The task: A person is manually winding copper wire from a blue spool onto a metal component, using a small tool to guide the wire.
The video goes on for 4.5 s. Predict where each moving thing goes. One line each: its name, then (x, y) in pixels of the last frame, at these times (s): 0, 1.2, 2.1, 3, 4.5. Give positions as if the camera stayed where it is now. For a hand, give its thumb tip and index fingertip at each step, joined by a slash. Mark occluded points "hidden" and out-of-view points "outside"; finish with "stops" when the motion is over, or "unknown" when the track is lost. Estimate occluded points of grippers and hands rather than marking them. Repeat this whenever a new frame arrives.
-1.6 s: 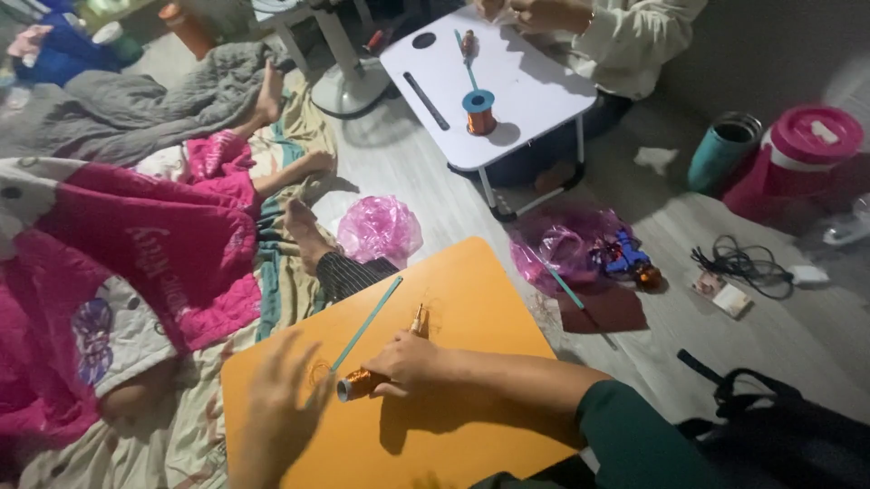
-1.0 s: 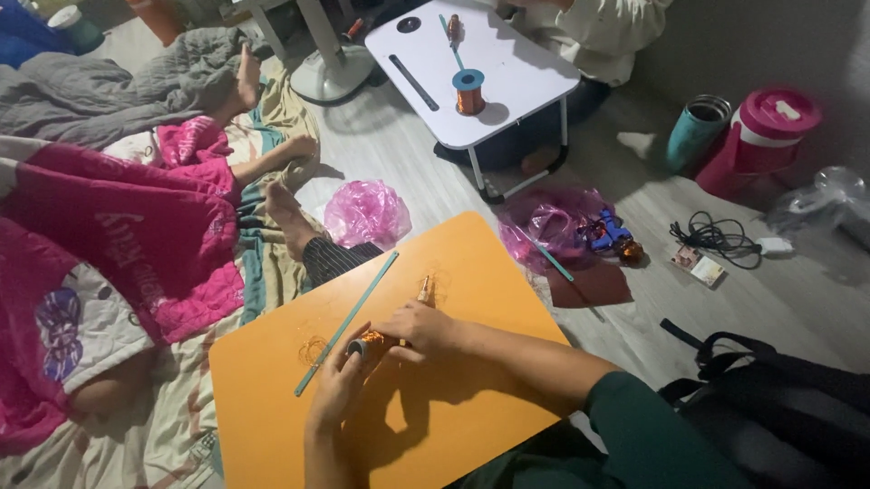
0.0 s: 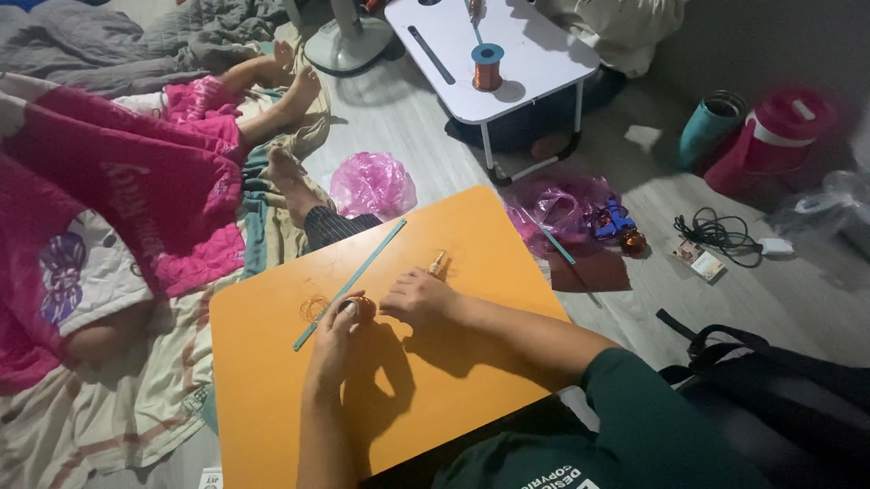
blue tube spool of copper wire: (359, 310) (372, 315) (380, 319) (380, 334) (368, 321)
left hand: (356, 309)/(364, 292) (380, 321)/(382, 301) (377, 309)/(387, 304) (395, 336)/(395, 324) (387, 328)/(379, 295)
right hand: (377, 313)/(382, 305) (391, 331)/(397, 328) (398, 326)/(403, 318) (404, 323)/(409, 315) (396, 304)/(403, 302)

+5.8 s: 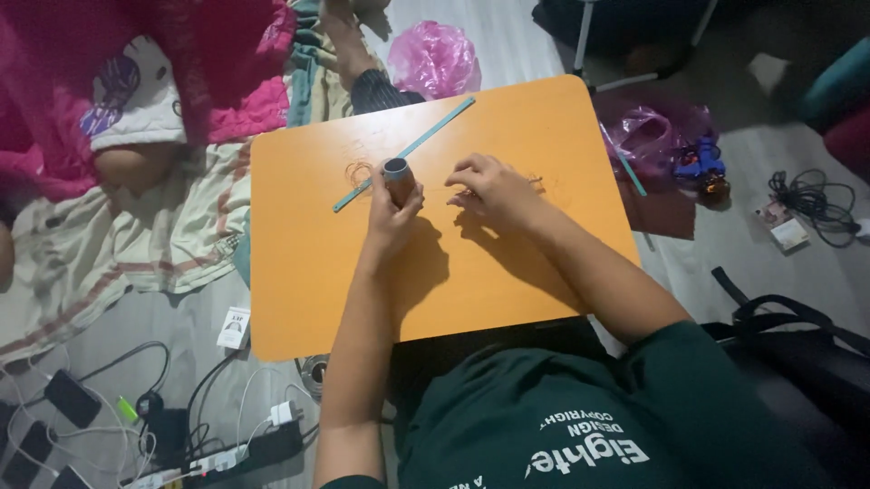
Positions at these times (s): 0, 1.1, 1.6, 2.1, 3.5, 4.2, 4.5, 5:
blue tube spool of copper wire: (400, 182) (399, 190) (370, 192) (405, 194) (398, 208) (328, 130) (393, 236) (362, 241)
metal rotor wound with copper wire: (529, 183) (490, 147) (483, 201) (517, 127) (522, 126) (480, 180) (515, 123) (515, 119)
left hand: (424, 195)/(397, 162) (422, 196)/(398, 172) (392, 178)/(364, 171) (431, 213)/(413, 188) (426, 216)/(407, 189) (340, 105)/(315, 106) (400, 202)/(395, 205) (369, 204)/(354, 216)
right hand: (455, 200)/(450, 185) (474, 172)/(479, 137) (488, 213)/(469, 187) (494, 149)/(497, 119) (497, 151)/(503, 118) (474, 205)/(465, 170) (487, 145)/(497, 113) (496, 140)/(508, 110)

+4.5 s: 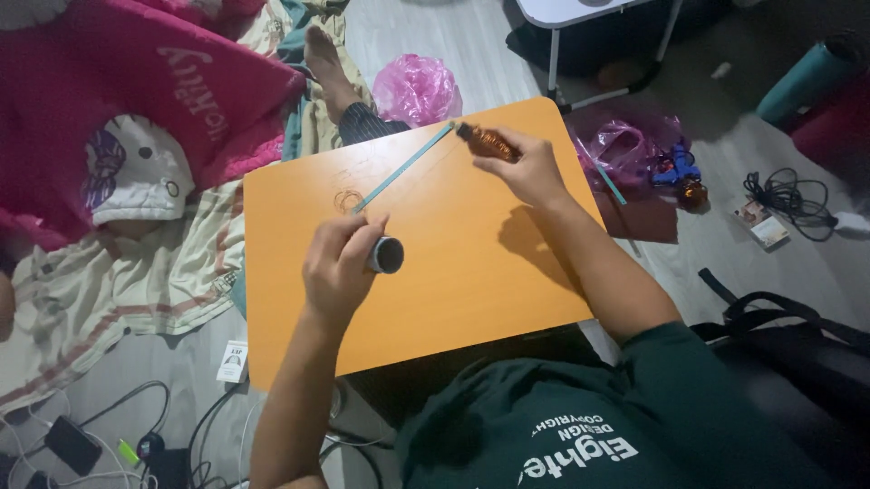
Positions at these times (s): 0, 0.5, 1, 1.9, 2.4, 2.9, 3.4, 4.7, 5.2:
blue tube spool of copper wire: (382, 255) (354, 262) (301, 132) (345, 244) (245, 179) (283, 285) (129, 166) (41, 202) (26, 185)
metal rotor wound with copper wire: (489, 143) (489, 140) (452, 210) (518, 119) (470, 227) (533, 112) (497, 235) (544, 180) (513, 162)
left hand: (387, 223)/(382, 226) (358, 227)/(345, 239) (301, 107)/(283, 110) (349, 248)/(347, 237) (228, 156)/(230, 150) (318, 271)/(291, 261) (122, 160)/(112, 155) (34, 187)/(8, 189) unknown
right hand: (468, 165)/(475, 135) (476, 160)/(485, 132) (448, 232)/(442, 200) (495, 138)/(512, 104) (481, 246)/(458, 217) (514, 129)/(522, 103) (513, 249)/(482, 228) (541, 211)/(526, 179) (507, 182)/(504, 152)

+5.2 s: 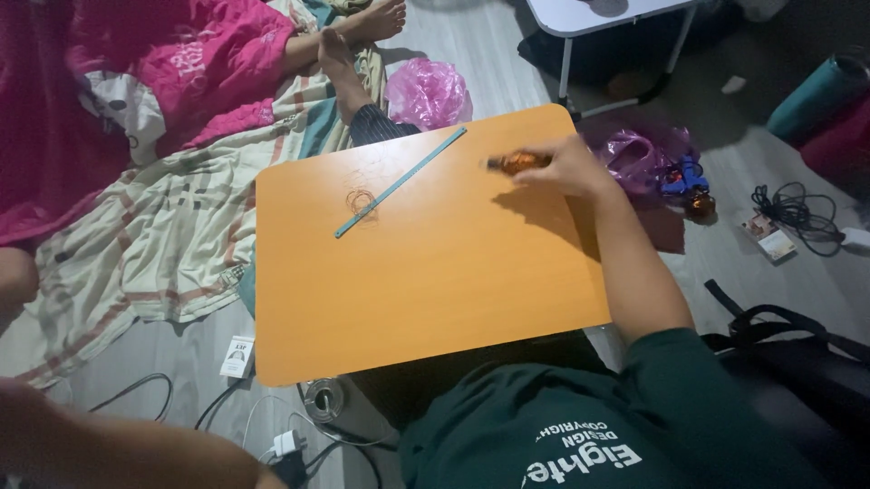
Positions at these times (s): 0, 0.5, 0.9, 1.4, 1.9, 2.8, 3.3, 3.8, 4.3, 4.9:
blue tube spool of copper wire: (46, 169) (32, 151) (254, 275) (384, 185) (421, 194) (413, 182) (460, 216) (434, 190) (436, 204) (465, 214)
metal rotor wound with copper wire: (522, 163) (609, 172) (604, 92) (532, 142) (525, 151) stops
right hand: (515, 183)/(514, 153) (613, 172)/(589, 169) (615, 94)/(602, 97) (515, 156)/(531, 138) (517, 163)/(537, 136) (458, 202)/(458, 207) (476, 186)/(458, 196) (461, 207)/(453, 203) (466, 205)/(453, 212) (460, 191)/(453, 192)

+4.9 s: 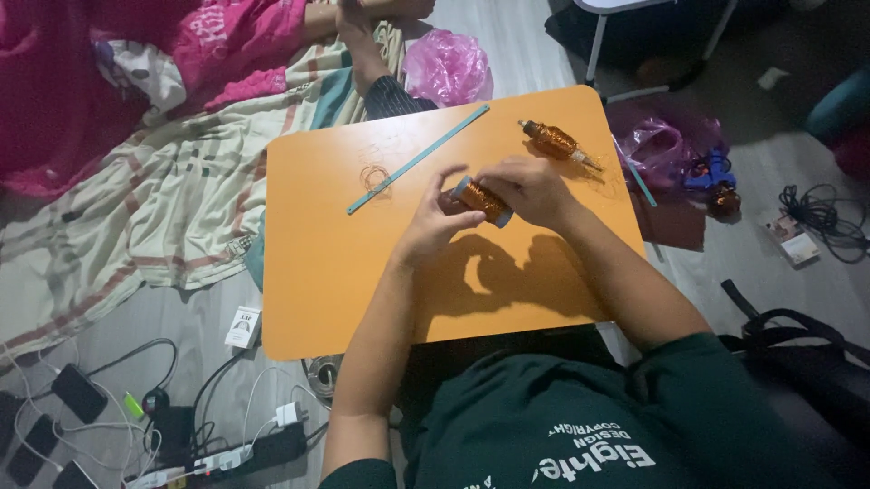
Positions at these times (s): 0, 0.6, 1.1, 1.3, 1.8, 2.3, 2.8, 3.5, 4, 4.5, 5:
blue tube spool of copper wire: (481, 201) (451, 194) (455, 189) (448, 193) (457, 194) (457, 181) (452, 175) (468, 185) (431, 165) (475, 206) (460, 185)
left hand: (480, 223)/(463, 167) (456, 187)/(459, 166) (451, 186)/(463, 166) (452, 184)/(459, 167) (454, 182)/(462, 166) (435, 180)/(443, 159) (453, 186)/(425, 168) (462, 205)/(451, 183) (438, 181)/(407, 166) (472, 226)/(478, 192) (461, 210)/(446, 182)
right hand: (479, 177)/(471, 178) (481, 169)/(477, 170) (488, 158)/(484, 159) (479, 168)/(474, 169) (480, 165)/(474, 166) (487, 183)/(471, 178) (470, 203)/(464, 203) (485, 181)/(486, 179) (471, 196)/(463, 196) (486, 180)/(470, 185) (487, 176)/(488, 174)

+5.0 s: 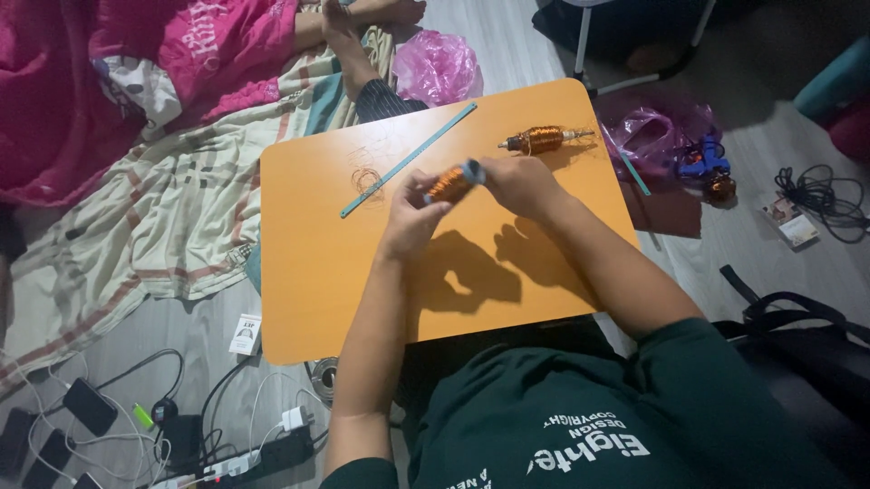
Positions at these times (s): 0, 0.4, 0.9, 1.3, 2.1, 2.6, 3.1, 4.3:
blue tube spool of copper wire: (454, 183) (406, 163) (455, 192) (437, 187) (435, 186) (419, 183) (436, 179) (424, 174)
left hand: (456, 208)/(440, 182) (422, 178)/(391, 149) (460, 217)/(456, 176) (427, 184)/(429, 147) (423, 174)/(435, 167) (426, 174)/(426, 168) (421, 165)/(443, 168) (417, 162)/(418, 157)
right hand: (480, 174)/(481, 172) (471, 187)/(467, 189) (473, 182)/(463, 187) (477, 165)/(466, 164) (472, 175)/(460, 177) (472, 185)/(455, 185) (475, 184)/(457, 187) (467, 195)/(451, 195)

